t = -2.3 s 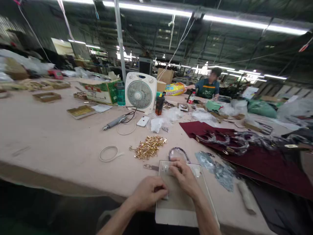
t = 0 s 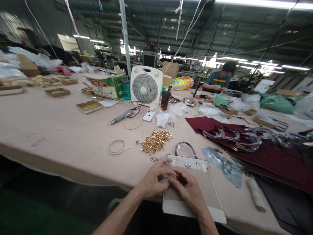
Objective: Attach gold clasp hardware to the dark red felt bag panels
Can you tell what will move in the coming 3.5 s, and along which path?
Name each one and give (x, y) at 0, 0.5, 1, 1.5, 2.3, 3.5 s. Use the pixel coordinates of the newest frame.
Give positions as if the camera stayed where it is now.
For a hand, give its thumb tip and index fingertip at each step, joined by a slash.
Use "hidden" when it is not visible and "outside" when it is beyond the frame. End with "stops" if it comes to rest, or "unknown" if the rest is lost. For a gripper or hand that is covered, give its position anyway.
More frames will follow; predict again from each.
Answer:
left hand: (168, 185)/(177, 177) (170, 184)/(178, 174) (173, 178)/(172, 182) (168, 178)/(169, 184) (166, 180)/(163, 187) (169, 178)/(167, 186)
right hand: (171, 179)/(169, 172) (171, 176)/(169, 174) (174, 177)/(174, 181) (173, 177)/(172, 179) (170, 181)/(167, 182) (189, 162)/(188, 165)

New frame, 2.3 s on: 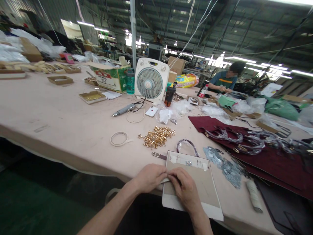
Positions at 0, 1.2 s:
right hand: (171, 176)/(168, 177) (191, 159)/(190, 162)

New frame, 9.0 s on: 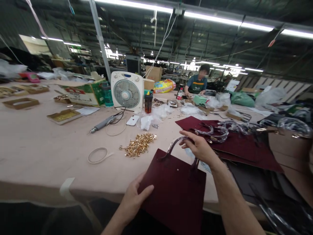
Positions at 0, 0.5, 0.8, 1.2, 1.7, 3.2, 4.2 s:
dark red felt bag panel with handle: (175, 191) (163, 189) (156, 186) stops
thin roll of tape: (98, 155) (98, 155) (98, 155) (98, 155) (97, 156) (119, 175) (95, 158)
left hand: (153, 185)/(155, 171) (148, 194)/(142, 177) (151, 205)/(147, 184) (139, 198)/(143, 181) (104, 164)/(105, 157) (132, 179)/(136, 177) (109, 159)/(115, 157)
right hand: (183, 141)/(179, 132) (169, 152)/(168, 146) (165, 167)/(164, 162) (164, 169)/(163, 165) (164, 170)/(163, 167) (137, 178)/(135, 179) (147, 165)/(147, 168)

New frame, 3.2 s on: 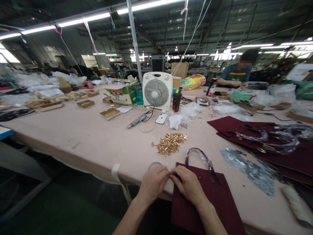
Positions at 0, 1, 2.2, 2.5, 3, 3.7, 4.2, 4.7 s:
thin roll of tape: (155, 169) (135, 151) stops
small gold clasp piece: hidden hidden (166, 152) (168, 153) (169, 159) (167, 156) hidden hidden
left hand: (168, 176)/(171, 175) (146, 153)/(150, 151) (169, 155)/(168, 155) (169, 154)/(168, 155) (170, 157)/(171, 162) (167, 159)/(168, 160) (167, 160)/(168, 160) (169, 152)/(172, 148)
right hand: (172, 176)/(171, 176) (184, 165)/(183, 168) (190, 160)/(189, 161) stops

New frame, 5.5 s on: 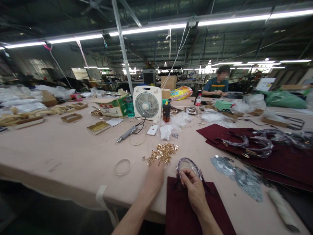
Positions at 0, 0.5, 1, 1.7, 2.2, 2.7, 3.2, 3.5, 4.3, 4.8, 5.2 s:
gold clasp: (159, 161) (176, 174) (177, 174) (175, 176) (173, 174) (176, 177) (177, 177) (180, 182) (175, 179) (175, 182) (176, 184)
left hand: (161, 167)/(165, 166) (175, 176)/(175, 170) (178, 178)/(179, 173) (177, 178)/(177, 172) (175, 177)/(176, 172) (177, 182)/(177, 173) (178, 184)/(176, 173) (177, 182)/(178, 175) (174, 180)/(175, 175) (177, 184)/(175, 179) (178, 185)/(177, 181)
right hand: (181, 173)/(180, 173) (184, 174)/(179, 170) (183, 175)/(180, 174) (180, 176)/(176, 172) (177, 177)/(172, 172) (179, 176)/(176, 179) (179, 178)/(176, 176) (181, 179)/(178, 177) (178, 182)/(175, 178) (179, 180)/(176, 178) (180, 180)/(176, 181)

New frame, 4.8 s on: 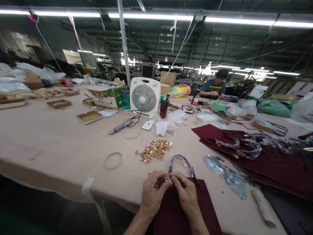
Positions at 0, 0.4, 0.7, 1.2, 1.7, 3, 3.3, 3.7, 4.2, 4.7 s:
dark red felt bag panel with handle: (184, 209) (184, 209) (184, 209) (184, 209) (184, 209) (183, 215) (184, 216) (185, 213) (186, 210) (185, 209)
gold clasp: (168, 179) (169, 181) (169, 180) (171, 178) (171, 178) (196, 176) (196, 182) (188, 184) (191, 184) (192, 182)
left hand: (170, 181)/(168, 175) (170, 182)/(170, 178) (171, 183)/(171, 178) (167, 183)/(170, 175) (168, 178)/(170, 177) (171, 180)/(173, 172) (176, 185)/(173, 169) (170, 180)/(165, 165) (179, 177)/(182, 175) (177, 178)/(186, 181)
right hand: (172, 177)/(169, 175) (173, 177)/(169, 177) (173, 176)/(170, 178) (171, 180)/(171, 175) (171, 181)/(170, 177) (193, 179)/(192, 170) (198, 183)/(195, 179) (191, 184)/(188, 179) (195, 181)/(192, 177) (195, 179)/(192, 176)

